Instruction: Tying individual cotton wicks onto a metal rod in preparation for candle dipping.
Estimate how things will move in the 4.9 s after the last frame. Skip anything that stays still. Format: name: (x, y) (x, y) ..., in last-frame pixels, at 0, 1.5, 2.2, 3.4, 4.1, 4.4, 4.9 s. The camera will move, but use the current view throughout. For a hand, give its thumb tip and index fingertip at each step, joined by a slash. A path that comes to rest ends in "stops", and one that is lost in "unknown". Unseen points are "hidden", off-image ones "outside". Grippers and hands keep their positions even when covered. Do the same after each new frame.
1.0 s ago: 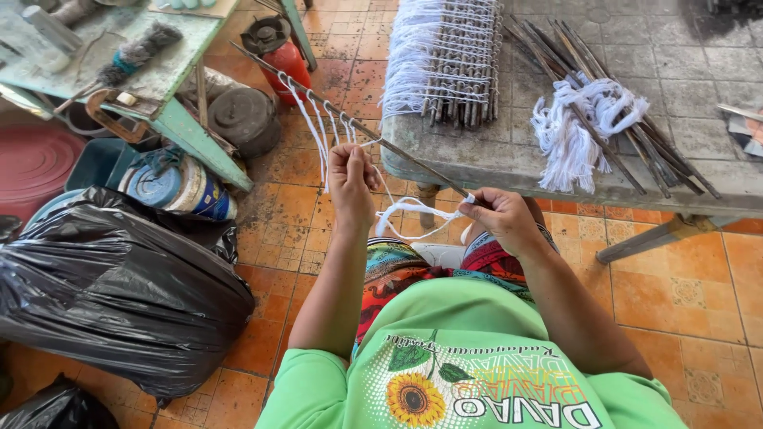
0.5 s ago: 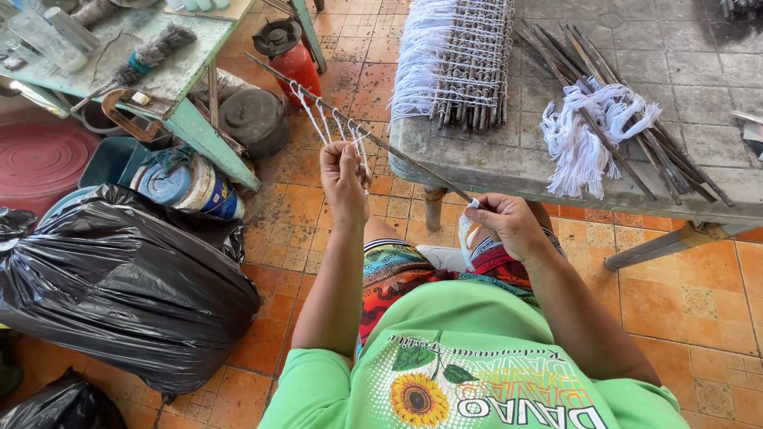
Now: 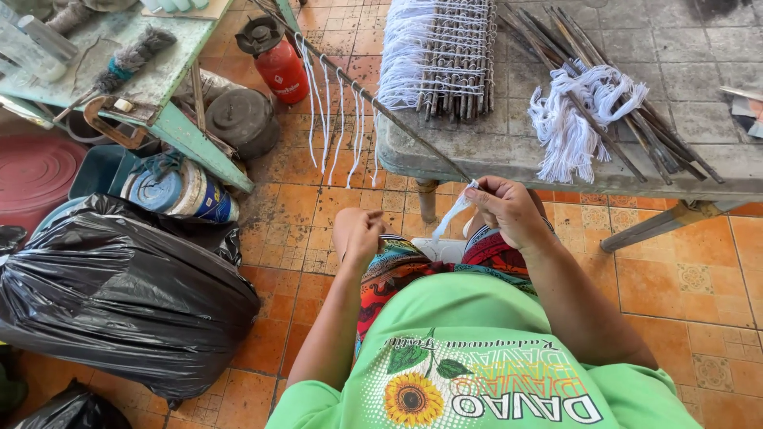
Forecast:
metal rod with tied wicks: (361, 92) (343, 116) (346, 100) (340, 124) (342, 97) (365, 95) (367, 96)
left hand: (379, 224)/(381, 215) (348, 146)/(350, 148) (402, 206)/(405, 200) (369, 165)/(374, 165) (458, 206)/(455, 191) (450, 201)/(453, 199) (447, 201)/(450, 197)
right hand: (468, 191)/(466, 195) (458, 206)/(460, 204) (461, 193)/(458, 199) (453, 208)/(451, 207) (458, 200)/(459, 203) (460, 200)/(457, 201) (462, 194)/(463, 192)

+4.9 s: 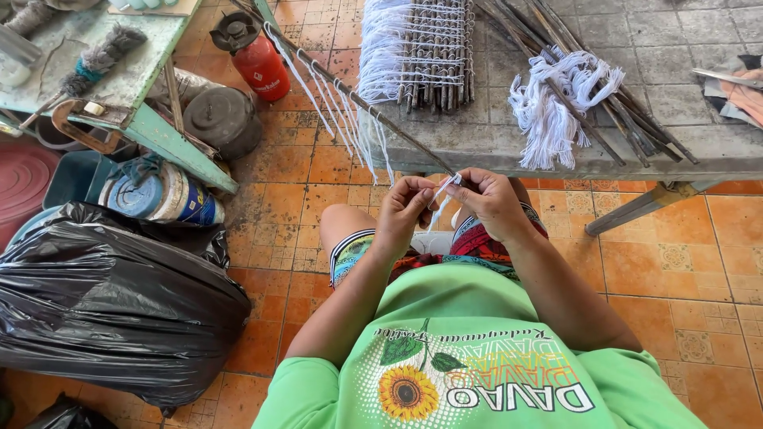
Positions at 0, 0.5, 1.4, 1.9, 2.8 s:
metal rod with tied wicks: (342, 87) (325, 100) (333, 101) stops
left hand: (429, 191)/(432, 187) (422, 181)/(422, 183) (376, 171)/(374, 174) (427, 210)/(426, 214) (392, 178)/(400, 169)

